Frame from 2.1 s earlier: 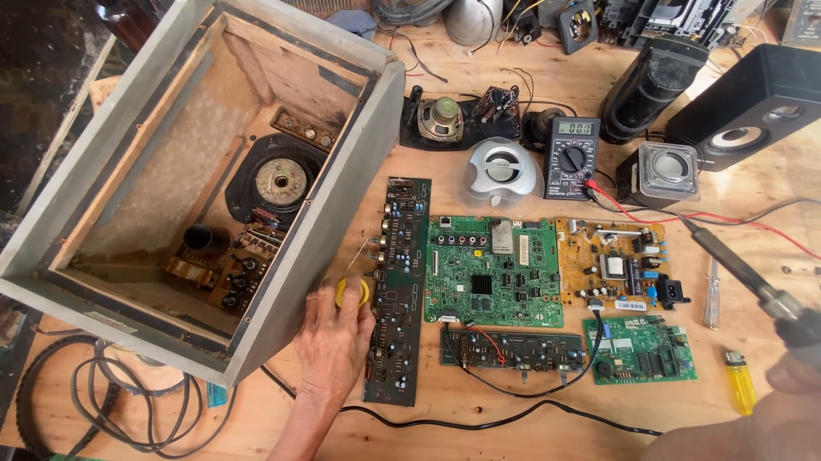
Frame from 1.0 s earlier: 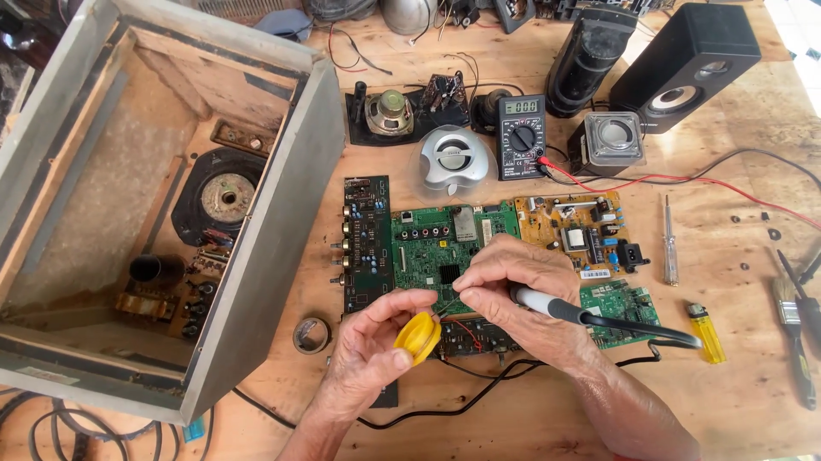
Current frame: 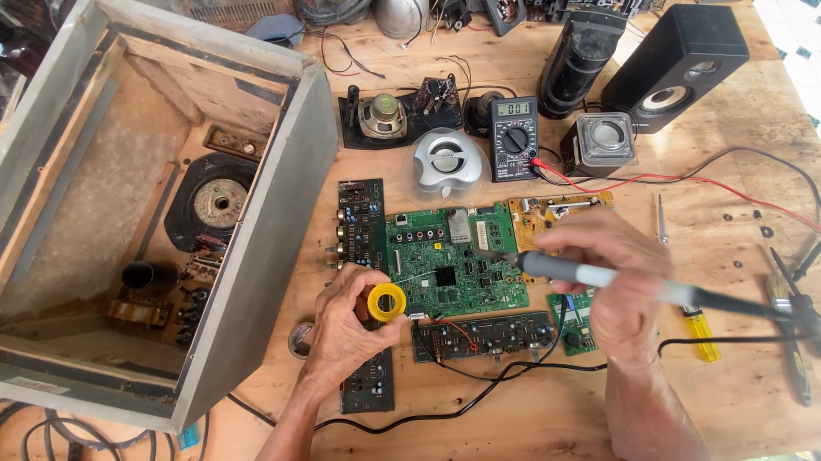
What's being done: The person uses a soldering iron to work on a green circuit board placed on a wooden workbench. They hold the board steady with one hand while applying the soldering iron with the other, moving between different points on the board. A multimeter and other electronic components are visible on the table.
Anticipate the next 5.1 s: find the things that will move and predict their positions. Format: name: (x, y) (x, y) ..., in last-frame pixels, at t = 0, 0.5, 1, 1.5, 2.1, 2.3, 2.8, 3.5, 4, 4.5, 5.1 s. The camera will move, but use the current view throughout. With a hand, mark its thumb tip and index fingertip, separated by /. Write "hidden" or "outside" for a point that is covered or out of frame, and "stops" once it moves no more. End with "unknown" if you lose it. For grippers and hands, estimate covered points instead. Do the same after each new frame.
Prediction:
white and gray soldering iron: (590, 275) (514, 258) (520, 257) (514, 257) (502, 262) stops
yellow solder wire spool: (386, 302) (381, 294) (391, 280) stops
left hand: (400, 316)/(388, 291) (393, 304)/(381, 274) (400, 293)/(387, 261) (397, 292)/(385, 260) stops
right hand: (634, 280)/(540, 244) (476, 259)/(481, 241) (486, 253)/(489, 243) (481, 257)/(484, 243) (474, 263)/(473, 248) stops

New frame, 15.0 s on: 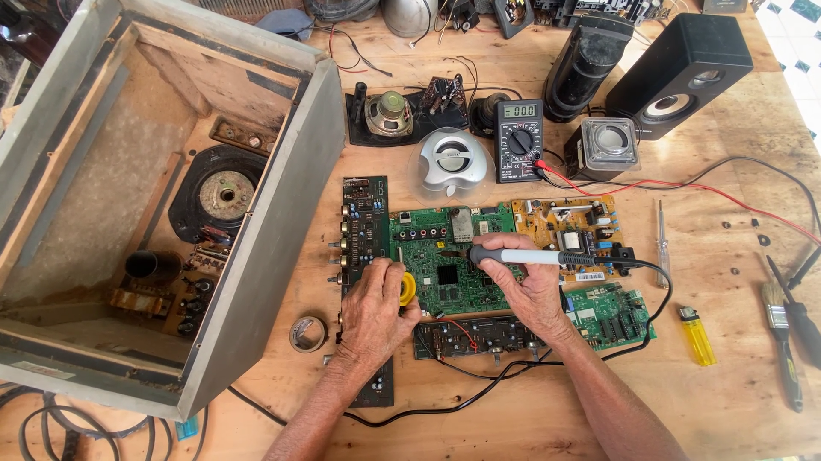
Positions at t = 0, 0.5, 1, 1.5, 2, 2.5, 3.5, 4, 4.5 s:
white and gray soldering iron: (520, 256) (514, 259) (513, 259) (513, 258) (511, 260) (514, 261) (505, 265) (500, 267) (499, 269)
right hand: (489, 256)/(489, 242) (483, 260)/(484, 245) (482, 260)/(483, 244) (481, 260)/(483, 245) (479, 263)/(480, 247) (481, 262)/(482, 245) (472, 267)/(474, 250) (469, 270)/(470, 253) (467, 271)/(468, 255)

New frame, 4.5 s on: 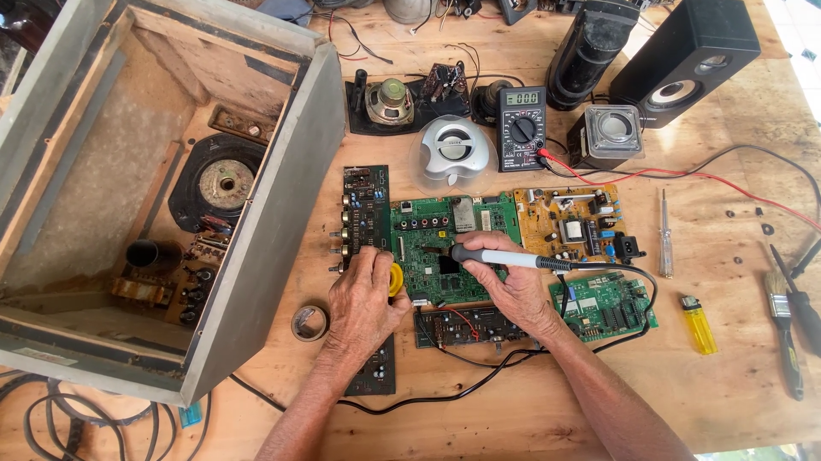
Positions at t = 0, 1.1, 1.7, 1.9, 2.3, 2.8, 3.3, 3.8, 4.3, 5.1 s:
white and gray soldering iron: (500, 257) (602, 253) (562, 345) (561, 340) (569, 324) (571, 334) (593, 328) (645, 273) (590, 279) (565, 289)
yellow solder wire spool: (394, 279) (409, 298) (459, 336) (459, 335) (452, 327) (441, 333) (424, 324) (440, 317) (454, 313) (450, 301)
left hand: (396, 295)/(389, 262) (422, 312)/(411, 282) (469, 355)/(464, 319) (471, 354)/(464, 318) (459, 342)/(457, 308) (445, 343)/(448, 312) (428, 335)/(428, 306) (456, 327)/(441, 299) (469, 324)/(456, 298) (466, 312)/(450, 286)
right hand: (469, 260)/(469, 244) (556, 246)/(560, 237) (507, 323)/(507, 308) (508, 319)/(506, 305) (519, 303)/(507, 289) (529, 305)/(517, 295) (553, 296)/(542, 291) (584, 270)/(588, 256) (549, 278)/(554, 265) (529, 284)/(533, 267)

